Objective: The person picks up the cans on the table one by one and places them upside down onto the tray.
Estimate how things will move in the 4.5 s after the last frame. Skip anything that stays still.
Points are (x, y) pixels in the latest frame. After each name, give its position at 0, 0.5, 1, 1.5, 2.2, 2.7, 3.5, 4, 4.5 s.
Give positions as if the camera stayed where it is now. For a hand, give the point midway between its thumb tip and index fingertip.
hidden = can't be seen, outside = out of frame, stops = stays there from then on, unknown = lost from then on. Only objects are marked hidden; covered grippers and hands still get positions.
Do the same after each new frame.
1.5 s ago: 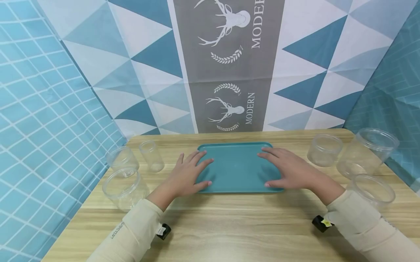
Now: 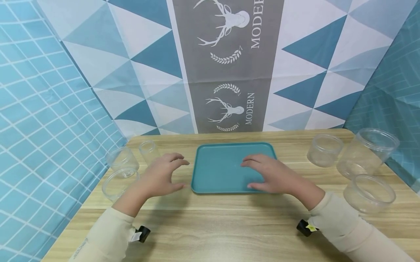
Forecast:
tall wide clear plastic jar: (123, 189) (123, 189) (123, 189) (123, 189) (127, 191) (128, 190) (134, 189) (143, 187) (150, 184)
left hand: (182, 175) (165, 174) (153, 177) (142, 180) (131, 184) (127, 186) (131, 185) (139, 182) (145, 179)
right hand: (242, 178) (236, 182) (226, 184) (217, 190) (208, 194) (201, 196) (196, 196) (194, 189) (194, 187)

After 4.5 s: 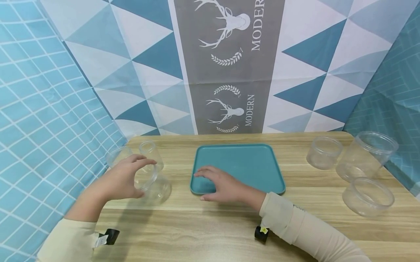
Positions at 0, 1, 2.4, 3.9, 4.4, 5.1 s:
tall wide clear plastic jar: (150, 183) (162, 177) (181, 171) (195, 166) (203, 165) (226, 162)
left hand: (145, 179) (155, 174) (175, 172) (189, 171) (191, 172) (192, 170)
right hand: (193, 188) (197, 177) (202, 166) (208, 154) (213, 154) (235, 148)

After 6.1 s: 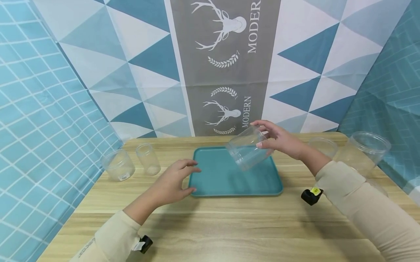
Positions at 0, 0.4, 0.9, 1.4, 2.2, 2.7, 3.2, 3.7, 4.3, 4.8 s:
left hand: (194, 181) (195, 186) (198, 188) (200, 183) (192, 179) (186, 177) stops
right hand: (252, 134) (255, 132) (251, 138) (247, 142) (247, 143) (246, 143) (246, 143) (245, 144) (243, 142) (247, 138)

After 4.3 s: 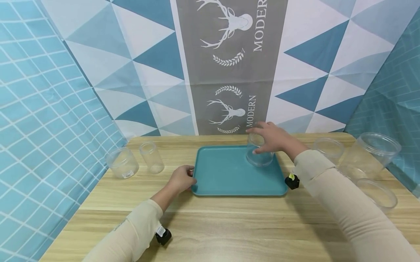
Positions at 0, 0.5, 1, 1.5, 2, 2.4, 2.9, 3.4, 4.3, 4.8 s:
left hand: (190, 175) (191, 175) (194, 176) (203, 178) (214, 181) (226, 184) (243, 188) (258, 186) (282, 187) (290, 189)
right hand: (248, 142) (252, 137) (258, 144) (270, 155) (289, 164) (309, 167) (331, 168) (345, 174) (357, 187) (359, 195)

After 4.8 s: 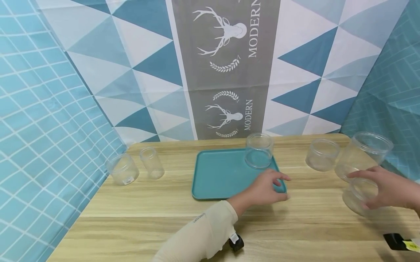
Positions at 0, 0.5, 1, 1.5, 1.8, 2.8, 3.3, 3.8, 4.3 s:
short wide clear plastic jar: (367, 196) (367, 197) (363, 197) (355, 194) (349, 191) (330, 178) (313, 174) (301, 176) (297, 177)
left hand: (288, 190) (296, 188) (301, 189) (300, 184) (301, 180) (296, 174) (290, 167) (286, 164) (285, 166)
right hand: (356, 193) (360, 195) (357, 195) (349, 192) (345, 191) (326, 181) (308, 179) (297, 180) (292, 181)

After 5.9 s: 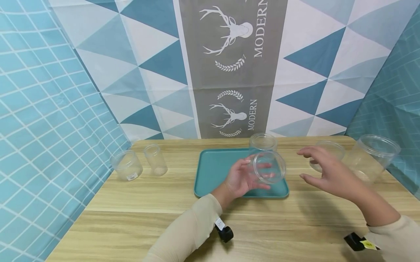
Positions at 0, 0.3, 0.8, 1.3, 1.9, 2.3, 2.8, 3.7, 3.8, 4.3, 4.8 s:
short wide clear plastic jar: (266, 168) (258, 168) (246, 167) (235, 163) (225, 161) (222, 160) (221, 157) (223, 157) (225, 158) (230, 156) (232, 155)
left hand: (256, 159) (248, 159) (236, 158) (223, 154) (214, 152) (213, 150) (213, 147) (224, 148) (226, 148) (236, 151) (239, 150)
right hand: (298, 167) (293, 168) (288, 172) (281, 177) (279, 175) (281, 176) stops

